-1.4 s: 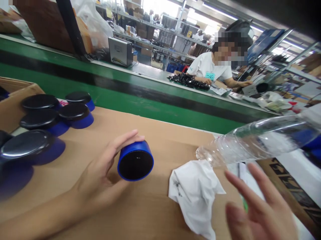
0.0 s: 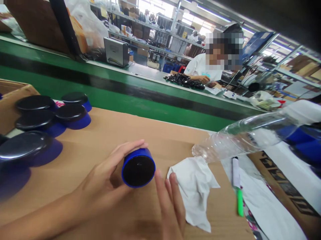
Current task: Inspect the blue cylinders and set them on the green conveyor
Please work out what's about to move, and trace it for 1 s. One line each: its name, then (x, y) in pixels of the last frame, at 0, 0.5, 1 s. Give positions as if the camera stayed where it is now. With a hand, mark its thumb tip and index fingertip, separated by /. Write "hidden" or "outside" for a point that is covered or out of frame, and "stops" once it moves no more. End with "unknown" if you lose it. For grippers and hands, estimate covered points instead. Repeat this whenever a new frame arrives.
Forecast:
blue cylinder with black top: (138, 167) (139, 174) (147, 193)
left hand: (139, 174)/(143, 144) (142, 184)/(143, 149) (131, 195)/(149, 177)

